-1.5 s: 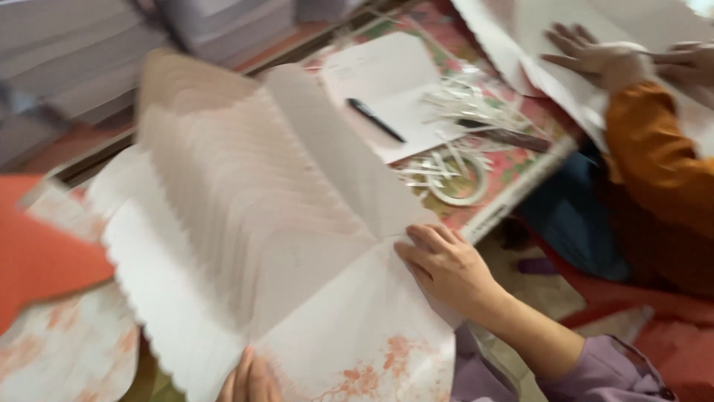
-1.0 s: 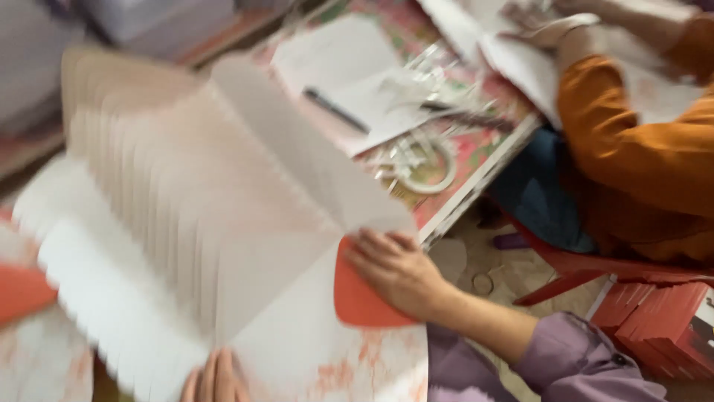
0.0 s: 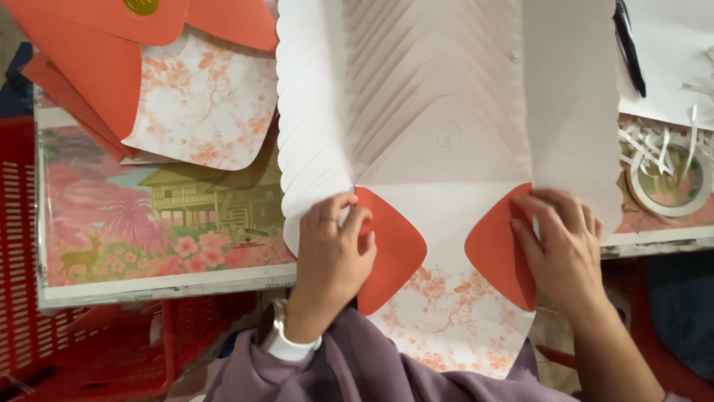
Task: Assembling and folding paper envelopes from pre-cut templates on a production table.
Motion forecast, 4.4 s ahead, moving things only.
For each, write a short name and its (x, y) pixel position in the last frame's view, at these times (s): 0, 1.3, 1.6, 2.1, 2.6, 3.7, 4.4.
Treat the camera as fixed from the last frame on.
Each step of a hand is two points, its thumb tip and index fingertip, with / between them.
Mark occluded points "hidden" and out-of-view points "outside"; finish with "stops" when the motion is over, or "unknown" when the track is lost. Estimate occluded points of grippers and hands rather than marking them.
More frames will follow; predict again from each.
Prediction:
coral floral envelope with gold seal: (446, 240) (387, 185) (87, 150) (122, 219) stops
coral floral envelope with gold seal: hidden (484, 255) (484, 255) (419, 226) (425, 231) (428, 228) (425, 222)
left hand: (364, 232)/(365, 222) (288, 219)/(295, 220) outside (336, 205)/(341, 178) (332, 204)/(337, 198) (297, 248)/(314, 221) (304, 256)/(280, 226)
right hand: (519, 225)/(519, 199) (550, 242)/(565, 222) (523, 226)/(519, 211) (462, 234)/(448, 213) (528, 180)/(526, 169) (516, 208)/(511, 190) (513, 211)/(506, 193)

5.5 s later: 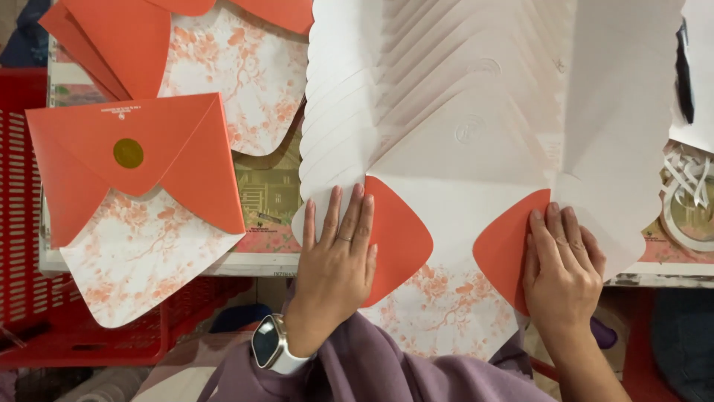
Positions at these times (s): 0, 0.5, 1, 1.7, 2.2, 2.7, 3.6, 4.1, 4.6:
coral floral envelope with gold seal: (452, 234) (453, 233) (451, 234) (444, 255) (460, 266) (343, 210) (141, 114) stops
coral floral envelope with gold seal: hidden hidden hidden (473, 135) (473, 135) (473, 135) (462, 234) (448, 238) (453, 230)
left hand: (376, 243)/(371, 196) (377, 221)/(373, 190) (382, 219)/(380, 173) (399, 216)/(432, 192) (367, 274)/(373, 241) unknown
right hand: (540, 231)/(536, 215) (537, 228)/(538, 210) (534, 228)/(536, 171) (505, 256)/(482, 232) (510, 273)/(517, 252) (495, 221)/(491, 199) (586, 217)/(590, 204) (554, 232)/(545, 202) (549, 234)/(531, 209)

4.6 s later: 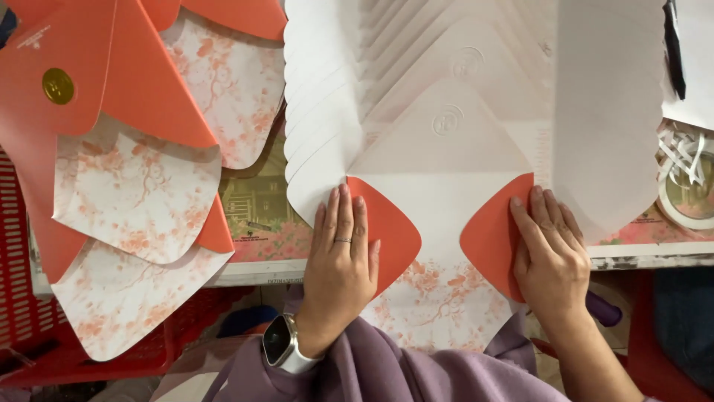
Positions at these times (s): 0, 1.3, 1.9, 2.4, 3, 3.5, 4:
coral floral envelope with gold seal: (441, 229) (442, 255) (123, 176) stops
coral floral envelope with gold seal: hidden (440, 122) (440, 122) (445, 219) (446, 213) (437, 218) (445, 215)
left hand: (378, 238)/(361, 199) (347, 276)/(336, 228) outside (346, 193)/(361, 175) (352, 176)/(358, 168) (323, 201)/(326, 178) (373, 209)/(371, 172)
right hand: (538, 227)/(518, 203) (513, 256)/(522, 230) (514, 194)/(509, 170) (549, 175)/(550, 155) (617, 199)/(609, 185) (527, 201)/(532, 176) (520, 204)/(521, 185)

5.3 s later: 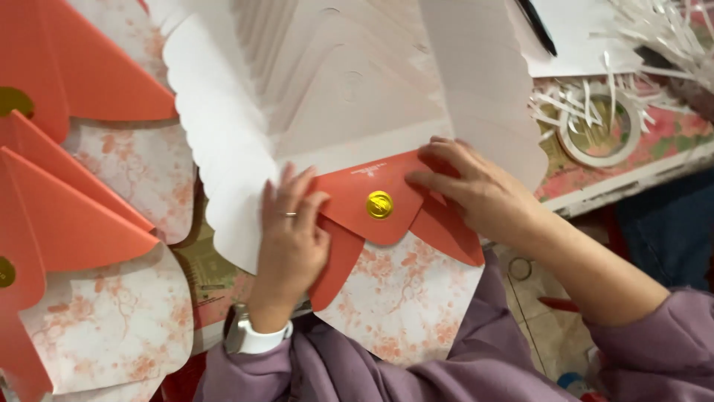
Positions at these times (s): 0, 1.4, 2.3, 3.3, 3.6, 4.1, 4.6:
coral floral envelope with gold seal: (390, 246) (56, 180) stops
coral floral envelope with gold seal: (357, 117) (357, 117) (370, 224) (364, 232) (369, 231) (374, 240) (372, 253)
left hand: (308, 223)/(323, 189) (215, 255)/(199, 229) (279, 208)/(278, 210) (281, 265)/(263, 221) (303, 248)/(277, 218) (284, 236)/(288, 198) (307, 239)/(324, 207)
right hand: (457, 186)/(416, 170) (403, 209)/(384, 190) (457, 152)/(450, 146) (450, 187)/(433, 181) (446, 195)/(428, 187) (444, 189)/(415, 154) (411, 264)/(385, 247)

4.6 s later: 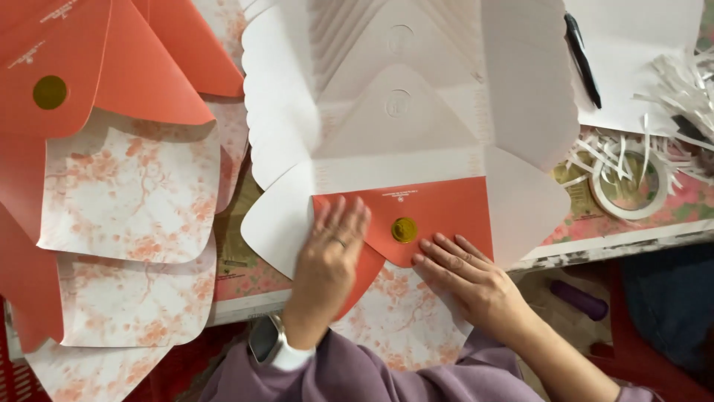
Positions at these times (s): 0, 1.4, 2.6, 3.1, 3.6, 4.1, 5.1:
coral floral envelope with gold seal: (402, 262) (135, 249) stops
coral floral envelope with gold seal: (399, 140) (396, 252) (373, 238) (402, 243) (408, 264) (407, 268) (74, 126)
coral floral envelope with gold seal: hidden (406, 83) (406, 83) (406, 83) (406, 83) (406, 83) (419, 212)
left hand: (343, 237)/(368, 210) (313, 214)/(313, 196) (276, 270)/(281, 229) (321, 246)/(322, 224) (330, 239)/(351, 206) (330, 290)/(320, 253) (317, 244)/(319, 206)
right hand: (439, 280)/(419, 259) (496, 191)/(490, 175) (494, 225)/(480, 200) (478, 223)/(469, 203) (481, 220)/(451, 197) (440, 285)/(448, 258) (450, 366)/(435, 342)

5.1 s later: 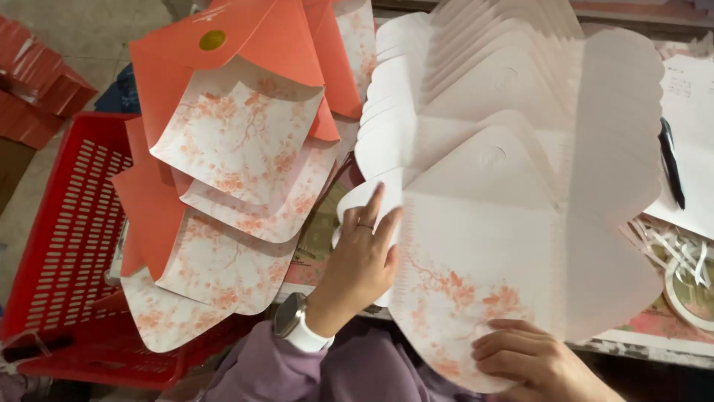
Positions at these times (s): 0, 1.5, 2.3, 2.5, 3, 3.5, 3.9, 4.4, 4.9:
coral floral envelope with gold seal: (480, 251) (461, 267) (477, 266) (474, 266) (470, 284) (465, 295) (484, 282) (313, 73) (269, 68)
coral floral envelope with gold seal: (508, 118) (508, 118) (508, 118) (508, 118) (508, 118) (508, 118) (508, 118) (487, 245) (466, 282)
left hand: (390, 247)/(405, 213) (399, 218)/(396, 205) (416, 238)/(419, 212) (413, 229)/(422, 214) (418, 230)/(439, 216) (430, 225)/(458, 211) (408, 275)/(405, 238) (213, 127)/(184, 102) (392, 239)/(403, 215)
right hand: (494, 393)/(478, 371) (561, 262)/(564, 236) (547, 264)/(544, 245) (548, 263)/(545, 247) (546, 258)/(551, 233) (508, 298)/(502, 265) (524, 311)/(539, 293) (495, 370)/(479, 329) (529, 395)/(487, 371)

